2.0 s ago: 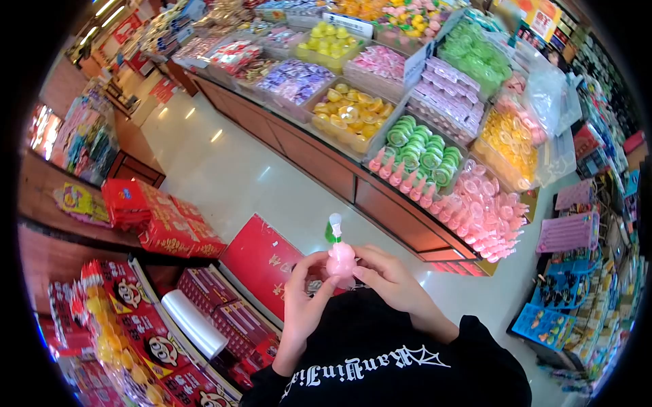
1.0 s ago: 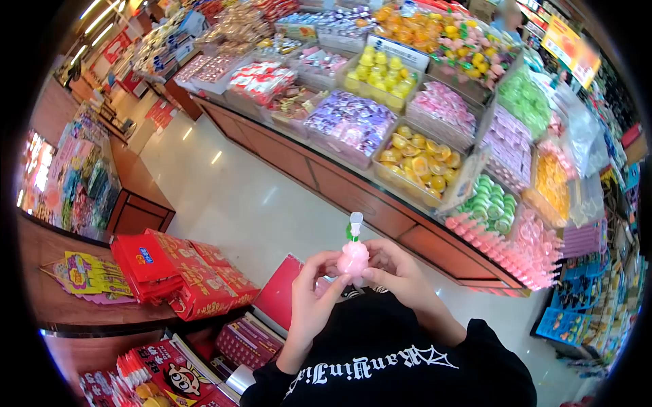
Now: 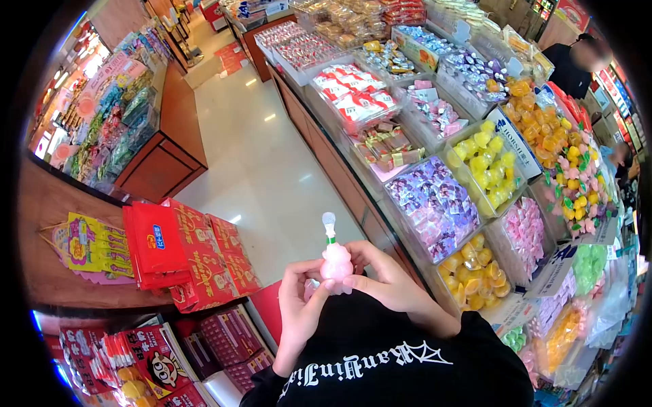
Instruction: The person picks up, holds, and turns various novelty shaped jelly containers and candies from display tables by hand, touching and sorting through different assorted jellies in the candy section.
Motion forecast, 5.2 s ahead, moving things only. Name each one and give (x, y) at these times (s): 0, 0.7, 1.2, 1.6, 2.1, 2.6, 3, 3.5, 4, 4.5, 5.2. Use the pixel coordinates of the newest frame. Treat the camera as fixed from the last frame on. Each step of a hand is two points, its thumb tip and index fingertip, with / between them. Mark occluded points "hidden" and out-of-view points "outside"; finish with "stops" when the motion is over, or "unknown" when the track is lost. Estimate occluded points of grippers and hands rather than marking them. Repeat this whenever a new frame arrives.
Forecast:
pink rabbit-shaped jelly with green leaf tag: (336, 263) (342, 170) (363, 190) (383, 199) (424, 216) (482, 259) (598, 203) hidden hidden hidden hidden
left hand: (331, 281)/(319, 262) (336, 169)/(335, 160) (351, 193)/(361, 180) (361, 197)/(377, 183) (404, 214)/(420, 202) (481, 260)/(481, 255) (589, 202)/(590, 203) (513, 232)/(510, 239) (456, 244)/(457, 248) (423, 322)/(429, 328) outside
right hand: (345, 283)/(338, 254) (343, 179)/(347, 182) (349, 196)/(365, 197) (374, 204)/(389, 198) (425, 222)/(429, 213) (481, 264)/(476, 260) (589, 217)/(585, 212) (528, 285)/(522, 275) (423, 371)/(427, 360) outside/(362, 402) outside

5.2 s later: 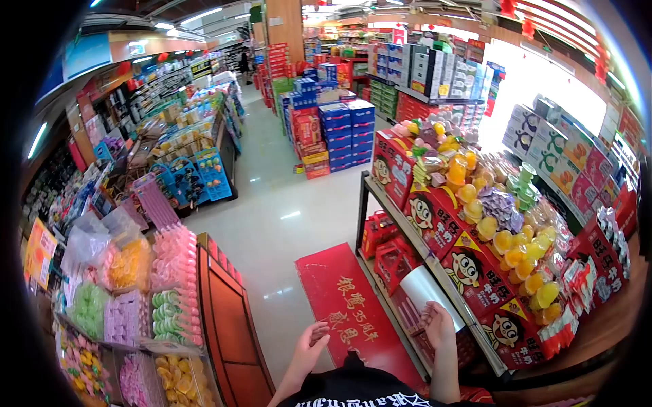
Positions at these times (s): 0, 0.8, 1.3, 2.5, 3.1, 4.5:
purple eggplant-shaped jelly with green leaf tag: hidden hidden hidden (427, 118) (426, 117) (323, 130)
left hand: (328, 336)/(326, 324) (330, 240)/(329, 230) (316, 204)/(318, 199) (419, 123)/(419, 127) (421, 127)/(423, 122) (332, 139)/(328, 132)
right hand: (437, 304)/(430, 304) (430, 249)/(424, 248) (392, 213)/(387, 210) (415, 125)/(422, 125) (422, 123)/(424, 122) (335, 143)/(337, 140)

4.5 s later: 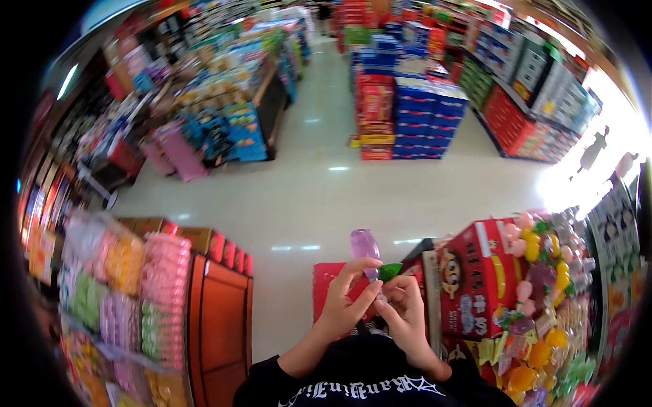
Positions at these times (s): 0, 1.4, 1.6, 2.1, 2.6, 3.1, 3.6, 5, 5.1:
purple eggplant-shaped jelly with green leaf tag: (366, 250) (124, 406) (118, 398) (118, 390) (116, 402) outside (112, 400) (94, 360) (94, 360)
left hand: (376, 286)/(374, 262) (128, 404)/(119, 403) (121, 393)/(113, 394) (118, 388)/(118, 395) (111, 404)/(110, 401) outside (109, 405)/(106, 404) (101, 370)/(93, 366) (101, 370)/(94, 366)
right hand: (376, 302)/(386, 288) outside (122, 395)/(127, 399) (113, 385)/(117, 385) (111, 392)/(116, 394) (116, 406)/outside (105, 391)/(105, 390) (95, 372)/(89, 364) (96, 372)/(90, 364)

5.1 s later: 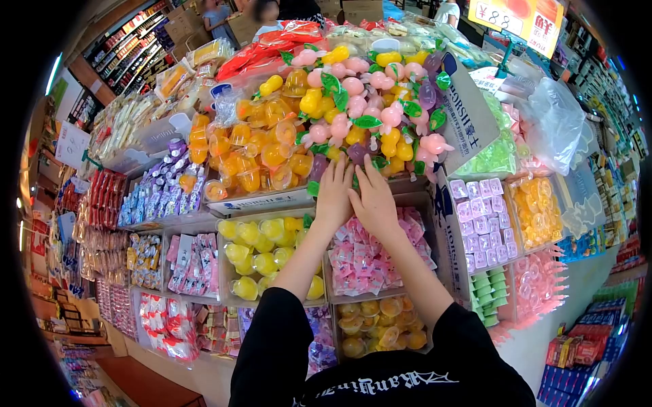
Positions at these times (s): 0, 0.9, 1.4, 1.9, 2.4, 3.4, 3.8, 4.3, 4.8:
right hand: (354, 191)/(361, 164) (358, 188)/(359, 158) (359, 193)/(358, 168) (374, 195)/(361, 167) (366, 201)/(361, 168) unknown

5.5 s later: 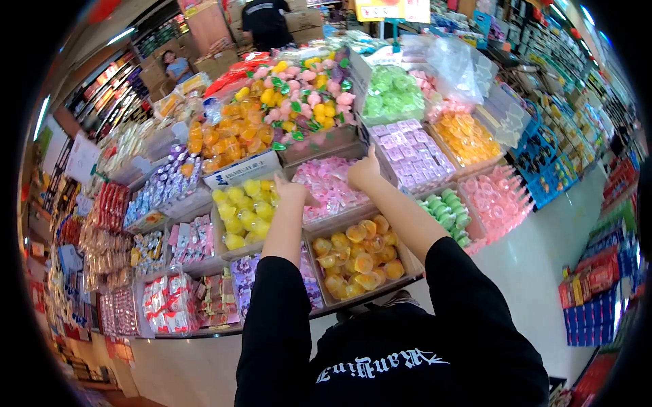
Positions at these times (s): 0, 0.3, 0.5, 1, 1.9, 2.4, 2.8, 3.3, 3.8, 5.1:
left hand: (320, 206)/(296, 181) (357, 200)/(346, 182) (391, 180)/(381, 153) (535, 291)/(537, 267) (557, 329)/(553, 326) (567, 381)/(568, 382) unknown
right hand: (355, 182)/(358, 170) (384, 189)/(383, 168) (406, 200)/(409, 174) (543, 301)/(557, 290) outside unknown

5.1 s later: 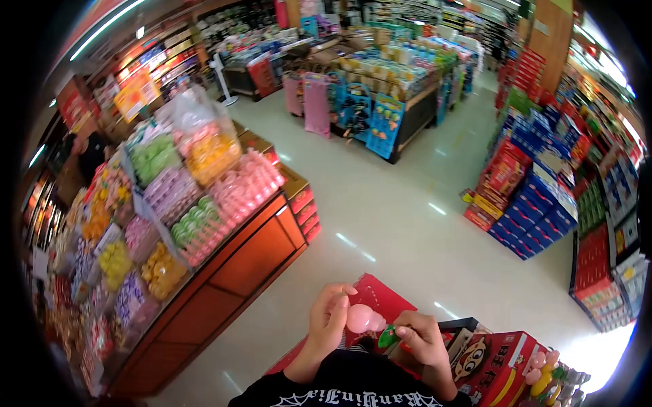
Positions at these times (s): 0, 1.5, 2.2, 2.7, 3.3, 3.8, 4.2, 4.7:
pink rabbit-shaped jelly with green leaf tag: (363, 318) (120, 341) (111, 282) (104, 264) (97, 259) (120, 243) (105, 191) (107, 180)
left hand: (346, 300)/(352, 292) (114, 347)/(112, 342) (104, 286)/(106, 288) (97, 268)/(98, 269) (94, 263)/(94, 262) (118, 247)/(120, 248) (99, 194)/(103, 193) (103, 189)/(108, 186)
right hand: (395, 330)/(394, 330) (116, 321)/(120, 330) (113, 262)/(113, 273) (109, 250)/(106, 257) (100, 250)/(100, 255) (122, 235)/(123, 235) (111, 188)/(111, 187) (111, 184)/(115, 180)

